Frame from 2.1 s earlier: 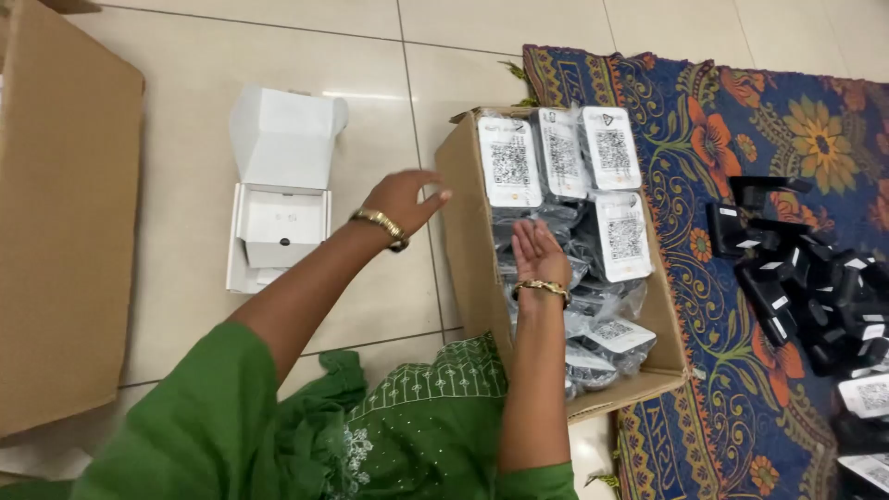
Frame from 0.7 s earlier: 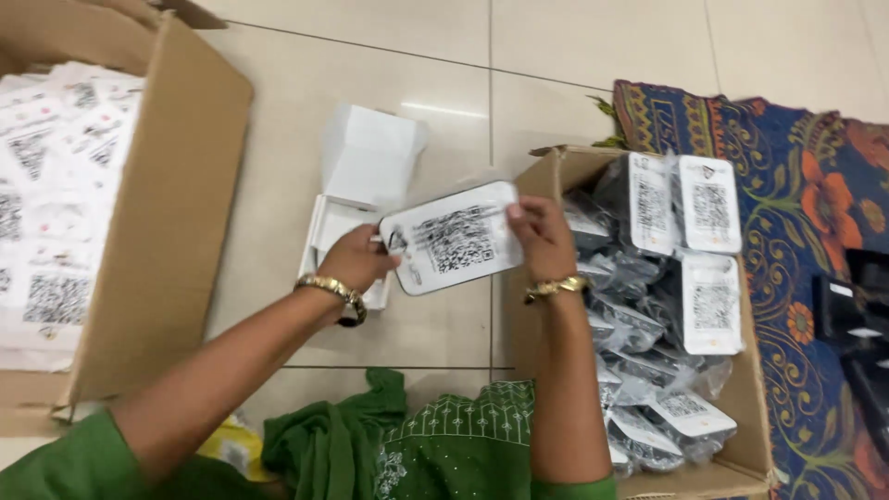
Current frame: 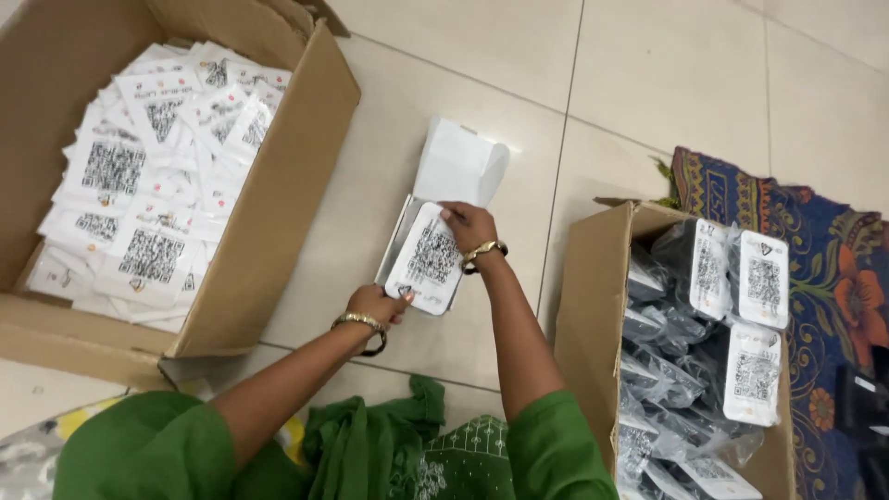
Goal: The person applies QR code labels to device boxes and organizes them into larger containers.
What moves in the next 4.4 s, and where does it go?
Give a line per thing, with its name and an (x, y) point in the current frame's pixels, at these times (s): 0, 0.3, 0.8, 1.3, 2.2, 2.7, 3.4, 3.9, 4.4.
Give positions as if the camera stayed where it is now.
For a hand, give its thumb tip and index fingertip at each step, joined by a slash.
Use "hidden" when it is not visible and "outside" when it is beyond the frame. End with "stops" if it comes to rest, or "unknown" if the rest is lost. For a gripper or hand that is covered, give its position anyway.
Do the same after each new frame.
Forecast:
white QR code card: (150, 257) (150, 257) (150, 257) (150, 257) (150, 257) (195, 255) (92, 151) (416, 246) (413, 258)
left hand: (414, 295)/(405, 303) (406, 290)/(377, 277) (382, 301)/(404, 203) (387, 289)/(407, 194) (172, 191)/(161, 182) (178, 227)/(158, 219) (204, 176)/(92, 113) (402, 279)/(397, 239) (401, 291)/(395, 242)
right hand: (442, 211)/(442, 203) (444, 229)/(449, 201) (424, 315)/(448, 217) (425, 314)/(442, 218) (285, 181)/(294, 151) (235, 197)/(254, 222) (286, 185)/(299, 172) (449, 279)/(474, 264) (448, 282)/(476, 263)

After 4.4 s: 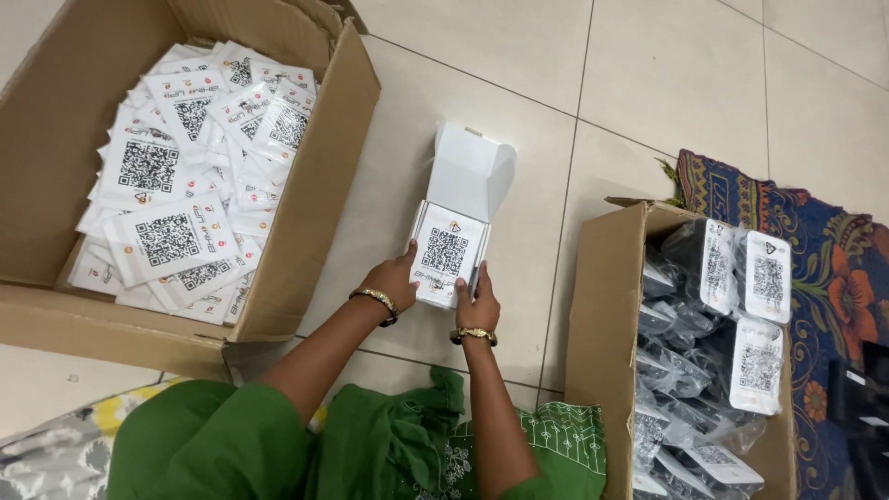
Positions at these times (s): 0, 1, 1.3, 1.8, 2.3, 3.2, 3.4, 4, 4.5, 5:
white product box: (446, 254) (436, 265) (448, 267) (451, 262) (449, 265) (437, 272) (436, 268) (429, 269) (428, 261) outside
left hand: (415, 286)/(411, 238) (415, 164)/(422, 177) (419, 246)/(445, 182) (414, 276)/(445, 209) (410, 272)/(443, 214) (400, 312)/(396, 289) (402, 316)/(400, 284) (385, 299)/(411, 273) (389, 315)/(417, 303) (416, 232)/(433, 198)
right hand: (459, 279)/(486, 262) (532, 198)/(518, 210) (503, 283)/(505, 243) (487, 286)/(497, 233) (483, 298)/(497, 234) (438, 334)/(451, 307) (438, 335)/(455, 305) (446, 323)/(456, 288) (442, 318)/(430, 304) (470, 247)/(471, 227)

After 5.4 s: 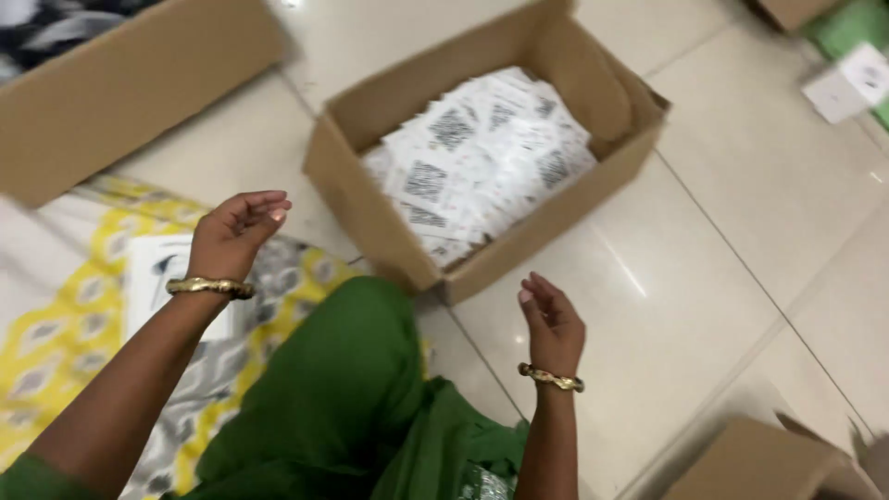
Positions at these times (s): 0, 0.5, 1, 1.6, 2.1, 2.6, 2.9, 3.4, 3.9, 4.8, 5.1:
white product box: (174, 285) (212, 310) (210, 297) (548, 363) (582, 398) (584, 391) (596, 385) (587, 391) (607, 397) (590, 387) (587, 386)
left hand: (289, 227)/(295, 205) (179, 326)/(158, 326) (185, 315)/(179, 296) (577, 308)/(605, 246) (550, 402)/(532, 386) (503, 352)/(503, 377) (506, 454)/(528, 440) (530, 421)/(543, 409) (532, 436)/(551, 407) (531, 438)/(549, 416) (530, 437)/(547, 417)
right hand: (526, 295)/(533, 276) (247, 302)/(280, 295) (274, 323)/(296, 299) (601, 396)/(626, 354) (582, 447)/(560, 437) (566, 447)/(542, 438) (560, 449)/(556, 449) (552, 450)/(551, 450) (733, 420)/(767, 420) (567, 393)/(583, 372) (561, 399)/(584, 358)

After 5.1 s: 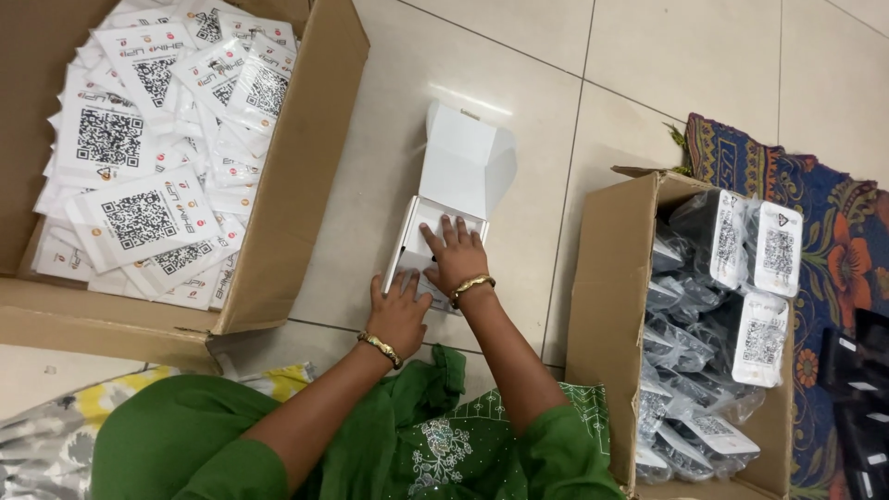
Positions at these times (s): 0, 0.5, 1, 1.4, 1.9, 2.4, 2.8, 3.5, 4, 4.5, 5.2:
white product box: (438, 250) (440, 252) (430, 259) (430, 259) (430, 259) (430, 259) (430, 259) (430, 259) (430, 259) (438, 253) (430, 283)
plastic-wrapped QR code device: (761, 339) (761, 339) (761, 339) (761, 339) (757, 346) (765, 359) (680, 312) (427, 260) (434, 247) (438, 258) (427, 286)
left hand: (420, 327)/(423, 300) (422, 329)/(427, 297) (434, 328)/(440, 294) (663, 339)/(650, 323) (735, 310)/(707, 289) (736, 337)/(713, 299) (585, 291)/(579, 274) (423, 310)/(421, 307) (437, 303)/(397, 309) (407, 316)/(392, 221) (393, 339)/(386, 247)
right hand: (429, 275)/(424, 225) (431, 261)/(425, 225) (460, 293)/(486, 257) (712, 412)/(701, 397) (713, 383)/(685, 365) (702, 390)/(697, 385) (678, 336)/(671, 315) (450, 216)/(450, 214) (462, 211)/(459, 199) (470, 227)/(485, 205) (424, 343)/(477, 269)

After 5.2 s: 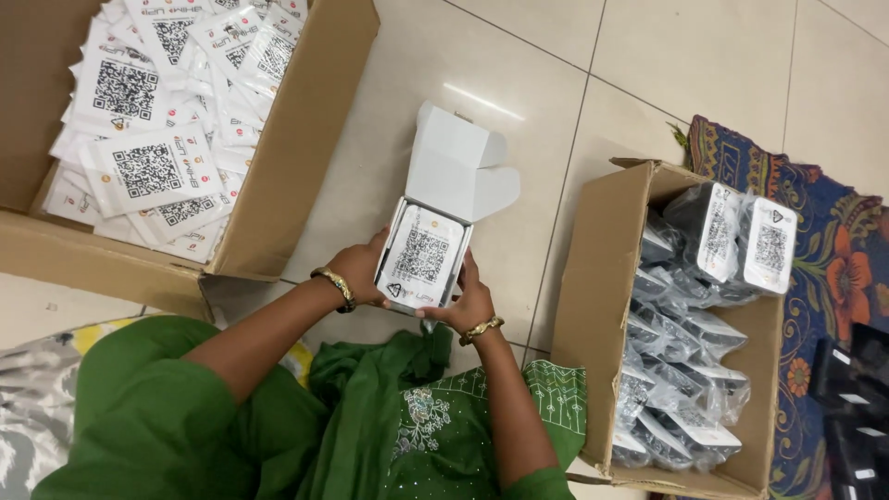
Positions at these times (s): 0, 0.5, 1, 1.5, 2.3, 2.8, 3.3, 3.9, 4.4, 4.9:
white product box: (424, 254) (413, 257) (413, 257) (413, 257) (413, 257) (413, 257) (413, 257) (407, 266) (403, 247) (408, 254)
white QR code card: (147, 169) (147, 169) (147, 169) (135, 189) (13, 122) (394, 252) (399, 254) (396, 259) (384, 242) (384, 242)
left hand: (387, 311)/(383, 223) (378, 314)/(402, 218) (387, 303)/(406, 222) (116, 122)/(111, 158) (111, 98)/(107, 71) (395, 306)/(396, 247) (397, 316)/(393, 261) (401, 320)/(402, 260) (380, 203)/(362, 159) (376, 207)/(356, 189)
right hand: (417, 317)/(471, 248) (423, 331)/(450, 230) (434, 325)/(459, 233) (204, 140)/(217, 138) (223, 132)/(233, 99) (442, 278)/(451, 268) (438, 286)/(445, 265) (529, 186)/(496, 187) (472, 183)/(480, 169) (439, 152)/(453, 173)

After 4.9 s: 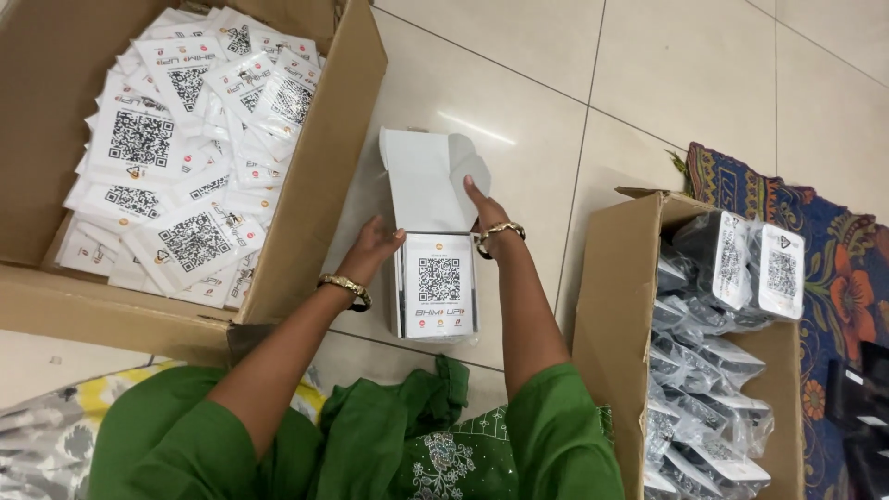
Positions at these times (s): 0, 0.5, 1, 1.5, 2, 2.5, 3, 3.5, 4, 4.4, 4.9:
white product box: (436, 282) (440, 282) (450, 284) (449, 284) (451, 288) (441, 286) (436, 271) (435, 270) (441, 276) (508, 25) (508, 25)
left hand: (403, 233)/(380, 213) (406, 235)/(403, 197) (419, 286)/(427, 211) (413, 291)/(426, 219) (408, 300)/(429, 224) (392, 329)/(414, 259) (386, 330)/(376, 291) (388, 297)/(402, 266) (379, 328)/(412, 314) (449, 144)/(457, 105) (288, 306)/(293, 257)
right hand: (465, 178)/(475, 196) (568, 214)/(516, 205) (543, 250)/(506, 234) (532, 250)/(498, 235) (532, 249)/(498, 239) (466, 296)/(480, 289) (441, 333)/(459, 307) (448, 315)/(456, 286) (429, 343)/(417, 327) (488, 201)/(477, 167) (407, 278)/(414, 251)

